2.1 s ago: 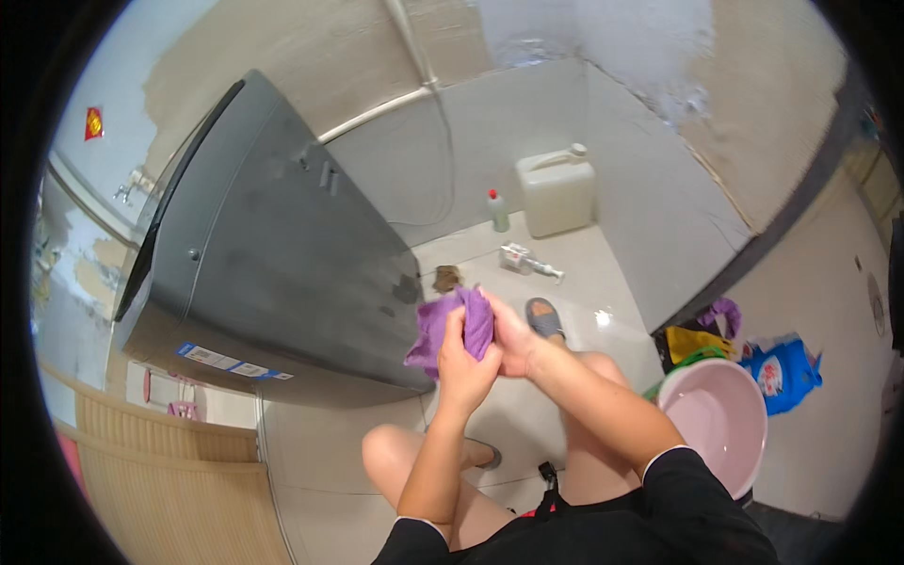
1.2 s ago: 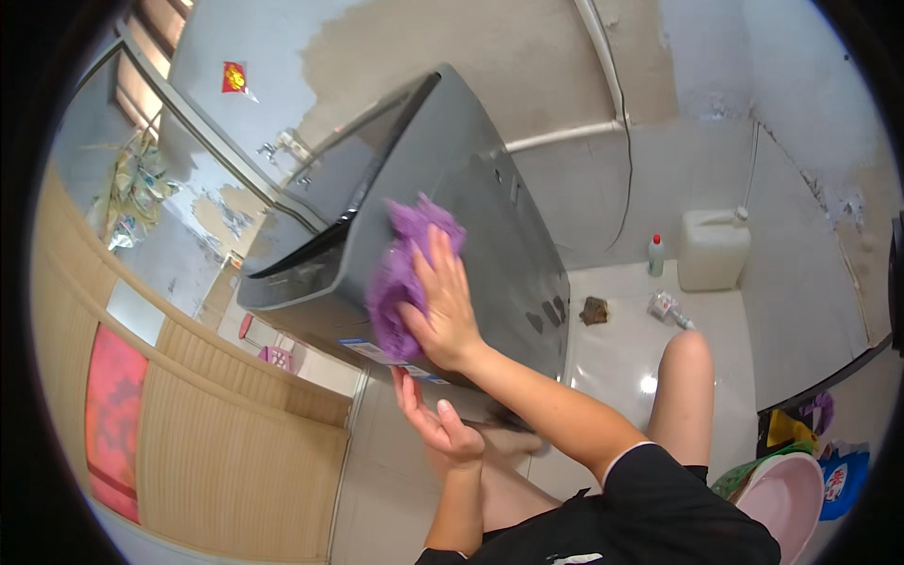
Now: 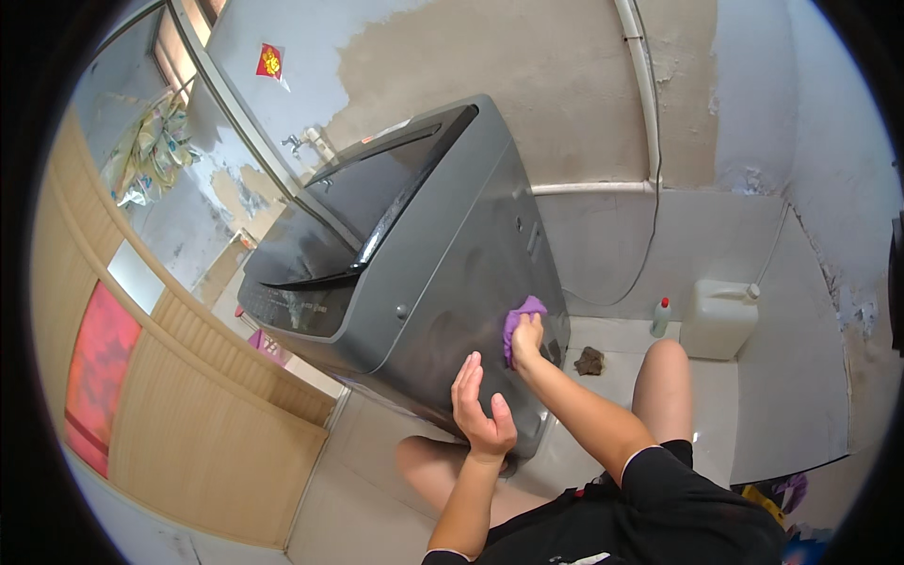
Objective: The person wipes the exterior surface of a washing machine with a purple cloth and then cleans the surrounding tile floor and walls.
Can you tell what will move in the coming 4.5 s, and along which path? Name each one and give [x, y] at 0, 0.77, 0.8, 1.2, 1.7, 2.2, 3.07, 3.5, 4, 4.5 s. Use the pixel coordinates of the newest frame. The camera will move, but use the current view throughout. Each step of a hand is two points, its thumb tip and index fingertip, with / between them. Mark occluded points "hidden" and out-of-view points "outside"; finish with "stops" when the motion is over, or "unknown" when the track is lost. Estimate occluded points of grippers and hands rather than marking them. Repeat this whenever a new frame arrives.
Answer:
purple cloth: [523, 325] [554, 338] [550, 338] [499, 157] [547, 313] [525, 271] [560, 361] [529, 265] [527, 270] [561, 365]
left hand: [495, 396]/[478, 368] [535, 330]/[517, 300] [538, 327]/[519, 297] [538, 325]/[519, 294] [547, 348]/[535, 318] [544, 359]/[532, 334] [551, 367]/[538, 341] [541, 375]/[520, 354] [531, 354]/[517, 330] [535, 371]/[524, 347]
right hand: [520, 308]/[526, 302] [534, 330]/[541, 320] [536, 327]/[541, 319] [478, 163]/[484, 137] [538, 305]/[545, 296] [521, 291]/[528, 266] [553, 352]/[551, 350] [526, 278]/[528, 256] [513, 278]/[514, 269] [549, 358]/[557, 355]

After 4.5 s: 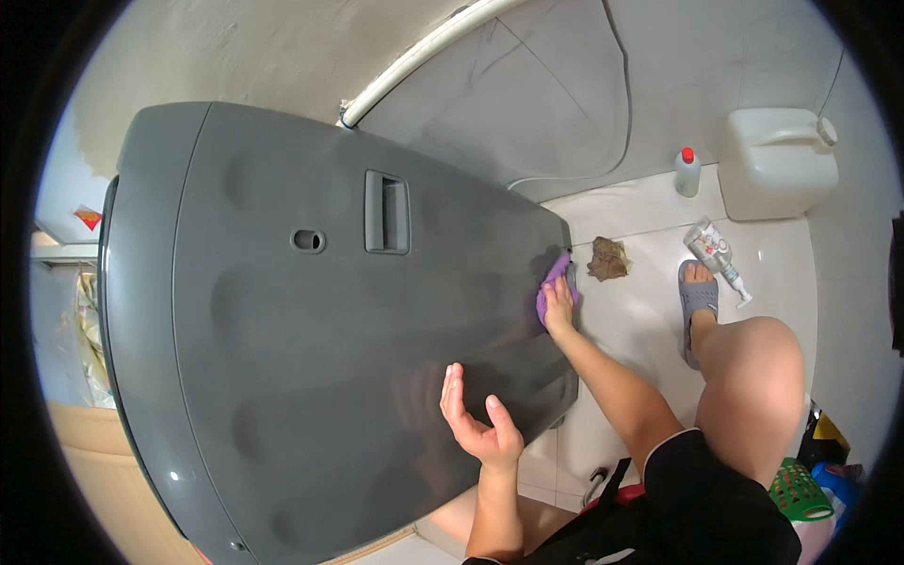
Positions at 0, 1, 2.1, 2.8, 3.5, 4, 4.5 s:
purple cloth: [555, 288] [550, 350] [575, 387] [393, 497] [568, 380] [539, 290] hidden
left hand: [484, 402]/[451, 381] [510, 419]/[482, 397] [485, 523]/[436, 515] [428, 537]/[416, 521] [568, 436]/[560, 421] [554, 404]/[547, 388] [565, 390]/[558, 373]
right hand: [534, 288]/[546, 273] [552, 333]/[553, 324] [565, 383]/[570, 368] [397, 518]/[383, 511] [556, 380]/[562, 366] [541, 279]/[542, 270] [546, 388]/[545, 379]

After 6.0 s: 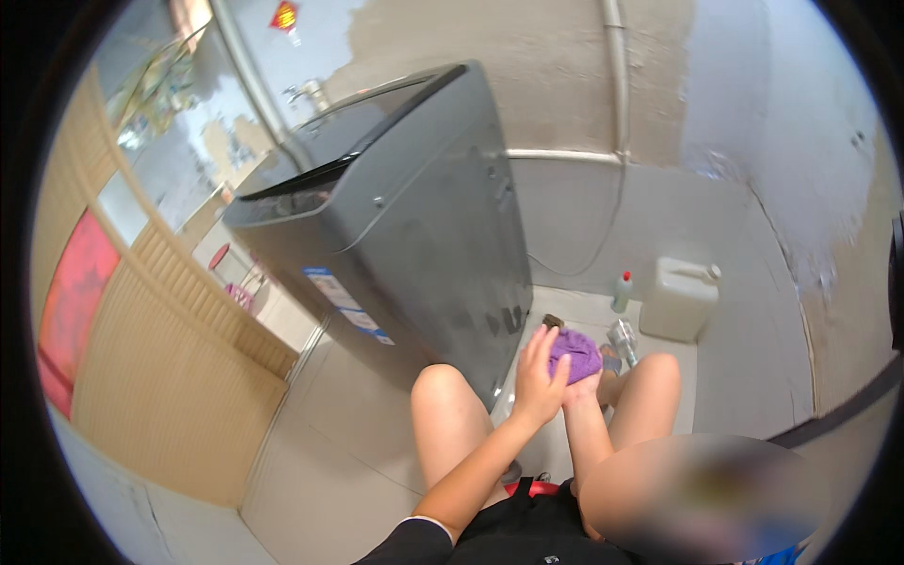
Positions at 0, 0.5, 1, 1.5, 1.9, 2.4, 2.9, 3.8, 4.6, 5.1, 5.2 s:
purple cloth: [573, 355] [332, 276] [361, 317] [298, 235] [290, 304] [245, 241] [323, 340] [364, 371] [420, 403] [338, 321] [334, 310]
left hand: [552, 364]/[538, 340] [374, 375]/[347, 345] [374, 354]/[355, 330] [337, 239]/[319, 199] [288, 296]/[275, 291] [261, 237]/[240, 222] [318, 330]/[310, 325] [365, 360]/[357, 359] [401, 396]/[401, 397] [343, 322]/[333, 318] [341, 311]/[327, 305]
right hand: [584, 346]/[560, 330] [342, 332]/[322, 304] [380, 364]/[362, 347] [372, 326]/[360, 322] [345, 332]/[332, 330] [322, 327]/[311, 324] [379, 351]/[369, 353] [387, 399]/[380, 395] [407, 410]/[403, 410] [435, 420]/[431, 420] [434, 413]/[430, 413]

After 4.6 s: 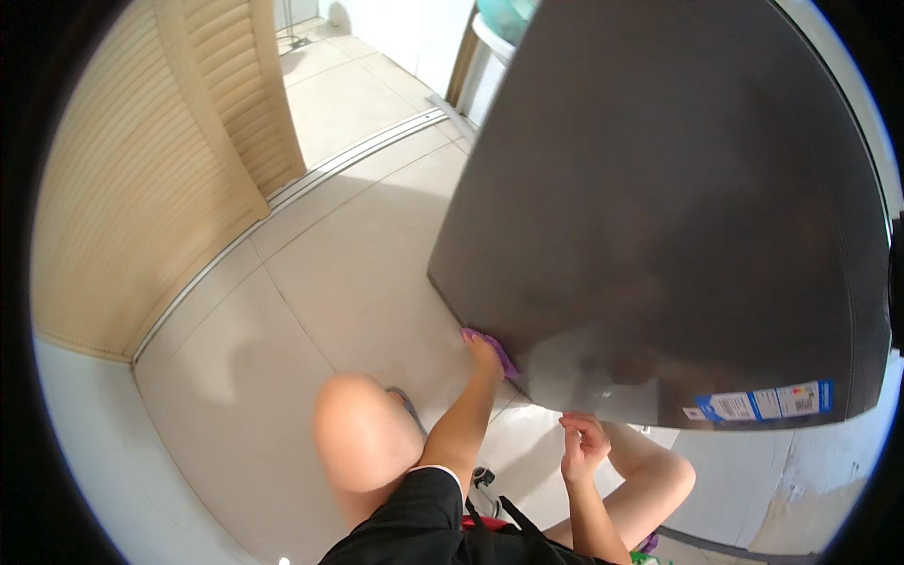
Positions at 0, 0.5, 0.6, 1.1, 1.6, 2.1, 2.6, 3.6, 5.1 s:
purple cloth: [490, 350] [650, 318] [708, 339] [541, 362] [539, 396] [677, 370] [666, 377] [720, 424] [811, 160]
left hand: [473, 331]/[463, 325] [671, 338]/[631, 294] [727, 363]/[690, 310] [540, 366]/[514, 342] [532, 372]/[549, 365] [677, 355]/[688, 363] [674, 345]/[682, 357] [670, 450]/[667, 428] [667, 434]/[683, 420]
right hand: [571, 426]/[565, 424] [620, 466]/[616, 465] [646, 473]/[642, 470] [604, 444]/[600, 441] [591, 439]/[587, 436] [606, 443]/[603, 441] [631, 445]/[629, 441] [731, 430]/[734, 399] [796, 139]/[803, 89]

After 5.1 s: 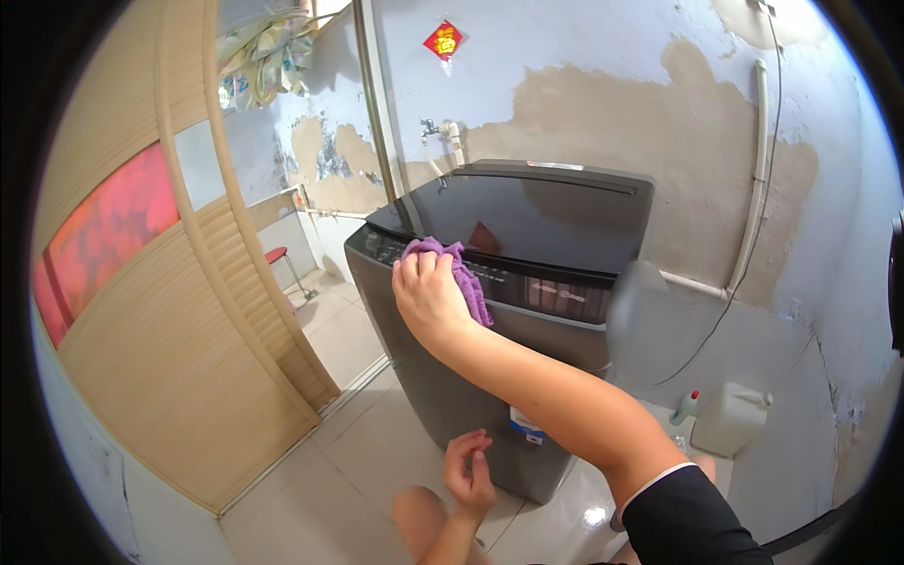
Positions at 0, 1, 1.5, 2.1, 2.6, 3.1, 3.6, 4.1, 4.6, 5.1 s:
purple cloth: [449, 277] [586, 420] [645, 264] [625, 318] [569, 457] [624, 297] [595, 391] [638, 256] [620, 305] [609, 325]
left hand: [476, 452]/[482, 441] [560, 432]/[549, 388] [573, 415]/[560, 378] [575, 419]/[557, 373] [571, 399]/[555, 374] [628, 413]/[630, 371] [624, 405]/[619, 368] [631, 394]/[624, 357] [637, 382]/[625, 350] [628, 398]/[615, 370]
right hand: [409, 293]/[410, 263] [565, 432]/[587, 404] [634, 270]/[642, 246] [611, 335]/[621, 299] [571, 449]/[578, 443] [614, 314]/[624, 283] [601, 388]/[600, 376] [635, 259]/[637, 244] [611, 311]/[620, 296] [610, 326]/[613, 318]

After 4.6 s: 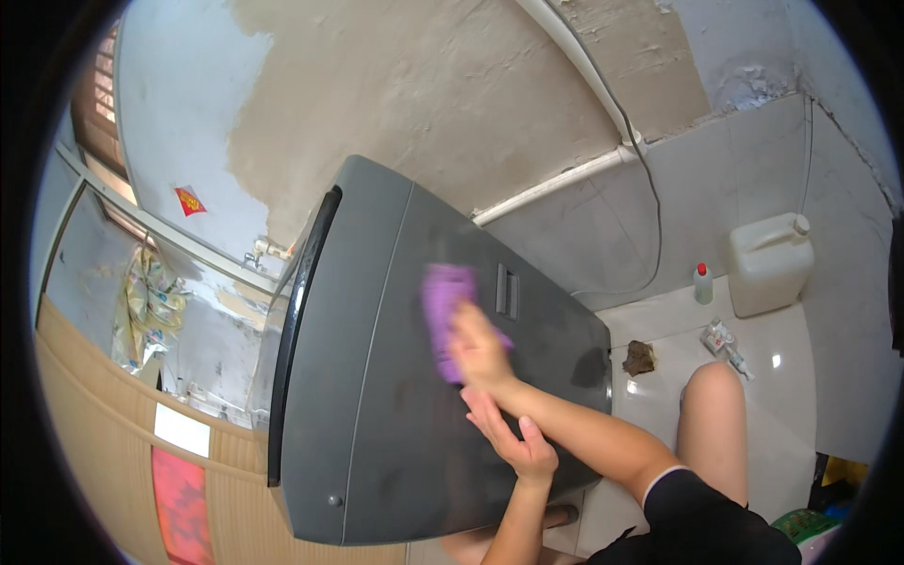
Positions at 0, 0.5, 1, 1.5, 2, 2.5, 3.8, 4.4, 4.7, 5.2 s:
purple cloth: [456, 319] [517, 288] [527, 327] [595, 345] [555, 355] [593, 412] [565, 430] [586, 478] [618, 509] [682, 467]
left hand: [524, 417]/[479, 392] [545, 416]/[510, 391] [568, 417]/[544, 397] [571, 412]/[551, 395] [565, 440]/[545, 420] [567, 474]/[545, 449] [533, 522]/[512, 506] [522, 548]/[522, 532] [608, 537]/[606, 510] [688, 506]/[685, 473]
right hand: [448, 338]/[446, 310] [517, 291]/[518, 273] [525, 340]/[522, 323] [594, 342]/[595, 335] [550, 366]/[553, 357] [590, 412]/[597, 403] [558, 434]/[568, 419] [608, 462]/[576, 461] [646, 494]/[616, 484] [694, 457]/[673, 450]

